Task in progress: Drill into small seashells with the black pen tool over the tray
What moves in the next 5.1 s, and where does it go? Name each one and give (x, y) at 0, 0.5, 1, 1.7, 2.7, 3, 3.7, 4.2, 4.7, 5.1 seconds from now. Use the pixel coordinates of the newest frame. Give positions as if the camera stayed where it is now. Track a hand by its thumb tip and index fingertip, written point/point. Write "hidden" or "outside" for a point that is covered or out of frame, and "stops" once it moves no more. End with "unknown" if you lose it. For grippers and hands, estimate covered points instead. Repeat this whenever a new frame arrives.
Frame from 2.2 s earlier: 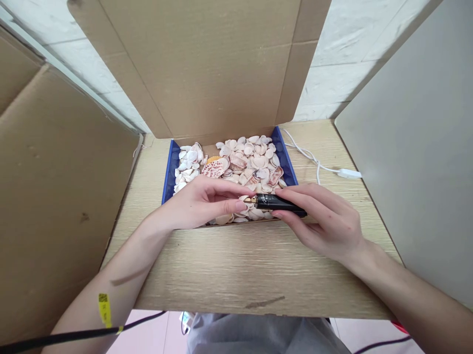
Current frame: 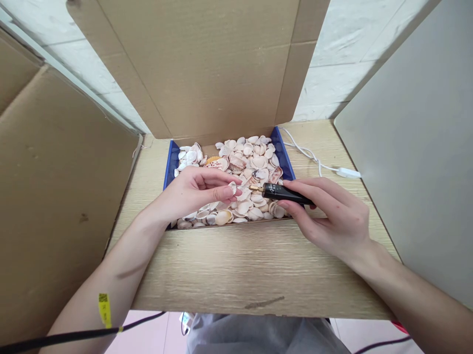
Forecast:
small white seashell: (233, 188) (234, 193) (234, 194) (233, 191) (232, 188) (233, 191) (236, 200) (234, 194) (231, 186) (232, 188)
left hand: (239, 191)/(242, 184) (241, 199)/(242, 191) (240, 200)/(243, 191) (239, 196)/(241, 189) (238, 192)/(242, 185) (237, 200)/(240, 188) (241, 208)/(244, 199) (241, 201)/(243, 192) (239, 191)/(239, 184) (240, 195)/(242, 186)
right hand: (283, 200)/(282, 187) (288, 196)/(285, 185) (281, 197)/(285, 183) (283, 198)/(287, 183) (283, 197)/(288, 182) (286, 196)/(287, 185) (281, 199)/(283, 182) (282, 198)/(278, 174) (284, 199)/(279, 182) (284, 199)/(282, 182)

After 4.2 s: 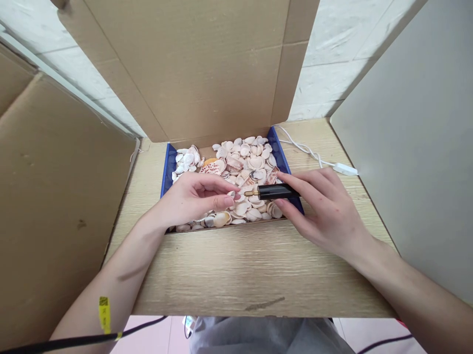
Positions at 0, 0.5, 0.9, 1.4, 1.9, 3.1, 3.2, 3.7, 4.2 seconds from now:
black pen drill: (279, 192) (282, 193) (284, 192) (283, 193) (282, 197) stops
left hand: (239, 203)/(240, 193) (236, 192)/(236, 185) (237, 197)/(239, 188) (236, 195)/(237, 186) (234, 205)/(238, 195) (237, 206)/(237, 198) (237, 204)/(237, 195) (237, 203)/(236, 193) (237, 210)/(236, 202)
right hand: (280, 198)/(274, 174) (281, 199)/(276, 183) (282, 199)/(279, 182) (280, 199)/(278, 186) (284, 201)/(282, 190) (282, 201)/(279, 190) (280, 203)/(278, 189) (275, 206)/(278, 192) (282, 202)/(281, 192)

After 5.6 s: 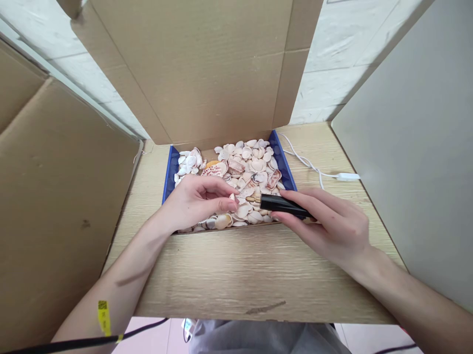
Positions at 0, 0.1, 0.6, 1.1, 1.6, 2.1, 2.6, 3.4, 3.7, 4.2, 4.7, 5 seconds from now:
black pen drill: (285, 206) (284, 207) (281, 209) (284, 206) (287, 201) (291, 196) (292, 196) (295, 192) (293, 191) (289, 192) (292, 195) (294, 191)
small white seashell: (232, 198) (234, 200) (242, 205) (244, 199) (241, 190) (235, 180) (236, 182) (239, 191) (237, 190) (236, 188) (238, 191) (239, 192)
left hand: (240, 206)/(240, 198) (242, 208)/(242, 199) (249, 212)/(252, 203) (252, 209)/(254, 192) (249, 199)/(248, 181) (241, 183)/(241, 174) (241, 185)/(242, 176) (246, 196)/(246, 188) (246, 196)/(246, 186) (245, 192)/(242, 184) (247, 196)/(245, 187) (247, 199)/(246, 189)
right hand: (277, 210)/(283, 195) (276, 211)/(281, 197) (272, 217)/(277, 199) (276, 212)/(281, 196) (280, 207)/(282, 192) (282, 203)/(285, 188) (283, 201)/(287, 187) (293, 195)/(290, 185) (287, 197)/(288, 184) (285, 199)/(282, 182) (291, 198)/(289, 192) (288, 194)/(291, 182)

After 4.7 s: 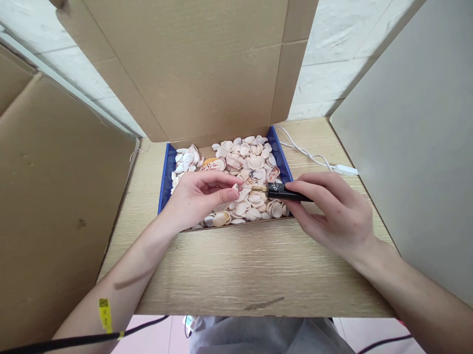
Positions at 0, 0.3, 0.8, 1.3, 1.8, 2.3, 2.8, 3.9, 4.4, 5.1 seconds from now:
black pen drill: (290, 192) (292, 187) (289, 197) (290, 194) (287, 198) (285, 197) (281, 203) stops
small white seashell: (236, 188) (236, 189) (235, 188) (237, 191) (237, 193) (238, 193) (244, 200) (244, 195) stops
left hand: (244, 193)/(243, 184) (244, 196)/(244, 186) (245, 193)/(242, 184) (245, 197)/(244, 186) (246, 200)/(246, 187) (246, 201)/(249, 186) (250, 208)/(255, 193) (249, 205)/(251, 183) (249, 205)/(247, 190) (247, 203)/(248, 188)
right hand: (289, 195)/(286, 188) (286, 191)/(289, 178) (278, 205)/(282, 186) (283, 199)/(286, 187) (279, 205)/(282, 188) (278, 203)/(278, 185) (274, 210)/(277, 194) (277, 208)/(281, 192) stops

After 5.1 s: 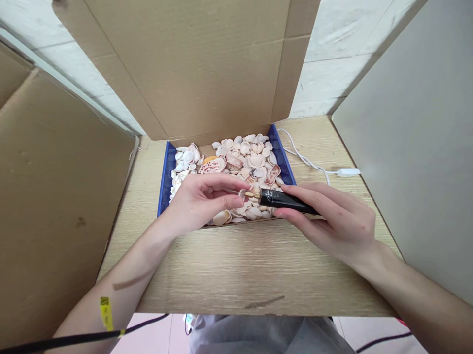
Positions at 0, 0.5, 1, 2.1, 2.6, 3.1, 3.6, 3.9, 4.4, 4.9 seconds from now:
black pen drill: (285, 201) (293, 192) (293, 192) (286, 202) (292, 195) (290, 198) (291, 189) stops
small white seashell: (242, 194) (236, 180) (238, 182) (243, 192) (237, 179) (236, 184) (239, 184) stops
left hand: (247, 202)/(249, 187) (243, 185)/(243, 174) (240, 184)/(244, 173) (247, 197)/(249, 186) (240, 178)/(242, 173) (241, 174)/(239, 184) (245, 186)/(245, 177) (245, 185)/(243, 177) (246, 193)/(244, 186) (248, 195)/(240, 185)
right hand: (280, 206)/(282, 192) (288, 196)/(286, 185) (285, 197)/(283, 184) (278, 207)/(280, 194) (282, 200)/(284, 187) (280, 204)/(283, 191) (284, 195)/(284, 182) (284, 194)/(284, 180) (287, 193)/(284, 178) (283, 195)/(284, 180)

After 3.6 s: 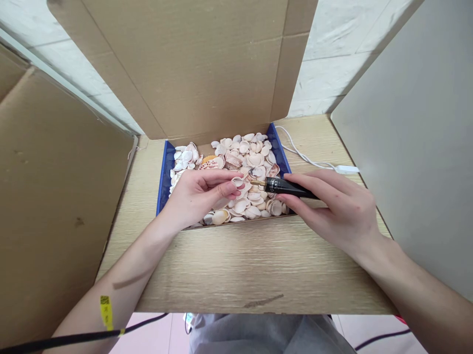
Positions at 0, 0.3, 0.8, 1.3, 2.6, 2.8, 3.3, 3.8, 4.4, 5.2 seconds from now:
black pen drill: (290, 188) (289, 187) (290, 186) (288, 187) (289, 193) (289, 195) (291, 191) (289, 189) (289, 189) (283, 198)
small white seashell: (238, 183) (238, 183) (239, 187) (238, 185) (236, 187) (236, 186) (240, 188) (237, 189) (236, 190) (242, 198)
left hand: (244, 185)/(244, 176) (244, 184)/(242, 176) (245, 192)/(243, 185) (247, 194)/(239, 184) (245, 199)/(239, 185) (244, 198)/(241, 183) (242, 191)/(246, 175) (245, 195)/(249, 182) (240, 195)/(247, 181) (250, 206)/(259, 192)

